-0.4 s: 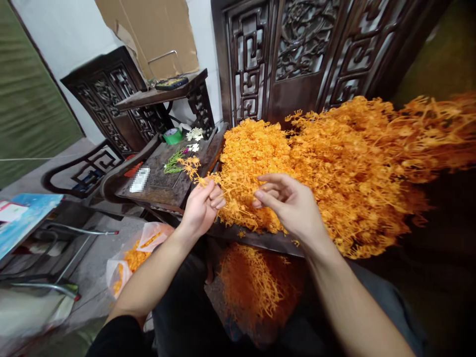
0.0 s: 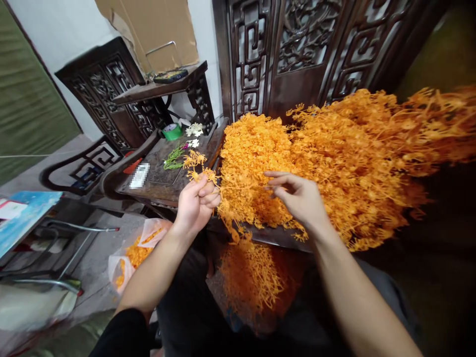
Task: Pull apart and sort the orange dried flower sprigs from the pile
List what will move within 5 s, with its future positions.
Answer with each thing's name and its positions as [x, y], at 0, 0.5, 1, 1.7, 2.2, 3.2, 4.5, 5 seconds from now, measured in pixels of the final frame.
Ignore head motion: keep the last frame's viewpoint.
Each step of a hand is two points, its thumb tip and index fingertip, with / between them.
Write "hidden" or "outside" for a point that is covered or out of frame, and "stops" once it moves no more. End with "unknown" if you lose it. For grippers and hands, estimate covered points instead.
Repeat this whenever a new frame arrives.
orange flower sprig: [219, 193] [229, 192] [217, 181] [214, 176] [251, 199] [240, 194] [231, 197] [244, 210]
left hand: [209, 178]/[200, 185] [216, 178]/[210, 186] [208, 168]/[200, 176] [217, 172]/[207, 182] [250, 186]/[241, 191] [245, 183]/[229, 191] [230, 185]/[219, 193] [246, 197]/[230, 205]
right hand: [277, 185]/[273, 184] [265, 182]/[264, 198] [296, 169]/[285, 177] [289, 179]/[284, 185] [284, 180]/[263, 184] [287, 182]/[279, 190] [275, 168]/[270, 173] [269, 199]/[272, 208]

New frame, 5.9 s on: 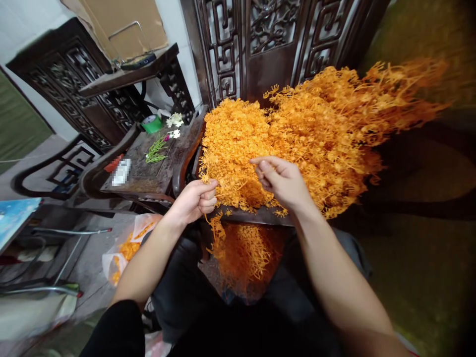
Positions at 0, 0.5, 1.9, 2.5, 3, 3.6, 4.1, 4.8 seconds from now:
orange flower sprig: [217, 196] [217, 199] [227, 196] [233, 201] [240, 211] [237, 210] [241, 208] [238, 216]
left hand: [221, 184]/[207, 190] [223, 184]/[211, 190] [231, 179]/[228, 195] [234, 185]/[236, 198] [236, 197]/[243, 212] [235, 197]/[242, 214] [241, 196]/[245, 212] [232, 200]/[233, 218]
right hand: [257, 162]/[251, 168] [265, 157]/[259, 160] [244, 174]/[235, 173] [280, 151]/[282, 158] [262, 174]/[256, 170] [233, 182]/[241, 164] [240, 173]/[242, 172] [253, 162]/[244, 156]

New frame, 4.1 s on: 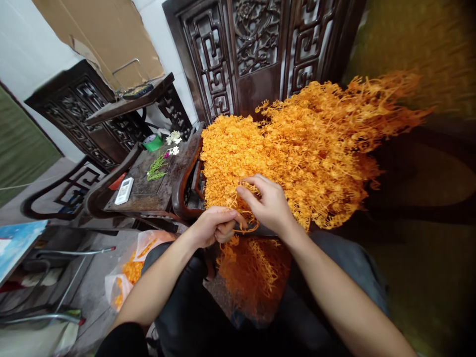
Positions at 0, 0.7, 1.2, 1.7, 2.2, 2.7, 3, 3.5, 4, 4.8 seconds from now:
orange flower sprig: [239, 224] [237, 233] [234, 235] [222, 231] [231, 219] [232, 222] [233, 220] [237, 220] [187, 178] [171, 184]
left hand: [239, 212]/[244, 228] [230, 216]/[233, 235] [238, 223]/[236, 242] [232, 206]/[231, 222] [232, 205]/[234, 220] [234, 210]/[232, 226] [238, 211]/[233, 227] [239, 212]/[233, 227] [173, 173]/[184, 181] [186, 185]/[205, 194]
right hand: [236, 189]/[239, 187] [248, 177]/[240, 170] [284, 158]/[283, 166] [225, 200]/[224, 187] [261, 173]/[256, 167] [253, 181]/[247, 172] [260, 176]/[256, 183] [260, 175]/[258, 182] [246, 202]/[239, 196] [216, 217]/[207, 221]

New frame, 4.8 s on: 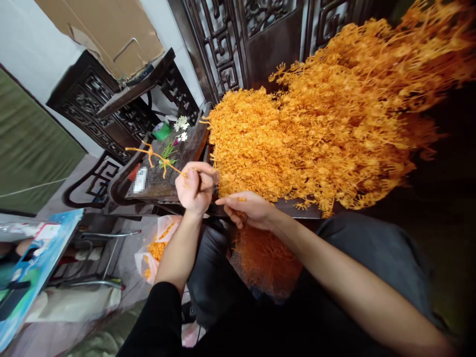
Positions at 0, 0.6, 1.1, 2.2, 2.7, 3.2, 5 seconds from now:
orange flower sprig: [175, 167] [277, 183] [246, 210] [222, 197] [220, 197] [209, 186] hidden
left hand: [190, 166]/[212, 175] [252, 222]/[267, 220] [237, 198]/[248, 184] [231, 187]/[234, 193] [233, 188]/[230, 193] [220, 184]/[220, 186] unknown
right hand: [225, 198]/[217, 204] [286, 145]/[278, 154] [250, 183]/[251, 192] [240, 177]/[248, 185] [253, 165]/[253, 176] [318, 132]/[304, 150] [325, 121]/[320, 138]

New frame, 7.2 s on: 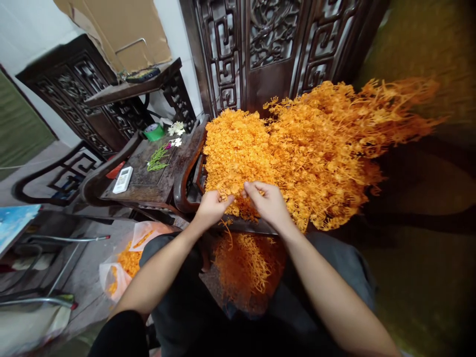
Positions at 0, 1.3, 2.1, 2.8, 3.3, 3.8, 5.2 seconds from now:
orange flower sprig: [231, 203] [236, 198] [232, 205] [221, 213] [227, 214] [209, 217] [234, 202]
left hand: [237, 196]/[228, 204] [244, 190]/[247, 187] [236, 191]/[243, 191] [230, 188]/[226, 196] [236, 194]/[231, 203] [222, 195]/[214, 204] [236, 198]/[222, 211]
right hand: [245, 182]/[245, 195] [283, 165]/[280, 167] [242, 203]/[241, 185] [242, 204]/[240, 182] [238, 203]/[235, 195] [303, 166]/[304, 173] unknown

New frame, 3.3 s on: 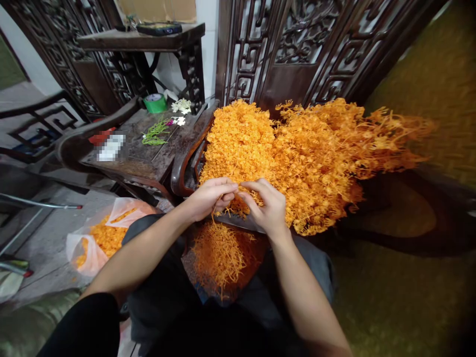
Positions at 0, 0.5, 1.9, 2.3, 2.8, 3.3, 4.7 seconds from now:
orange flower sprig: [227, 203] [209, 203] [237, 192] [203, 157] [226, 197] [222, 202] [257, 228]
left hand: [241, 184]/[233, 193] [227, 183]/[217, 191] [240, 189]/[223, 199] [214, 181]/[201, 192] [226, 197]/[203, 198] [222, 200]/[199, 200] [235, 253]/[230, 248]
right hand: [240, 194]/[238, 186] [309, 171]/[306, 178] unknown

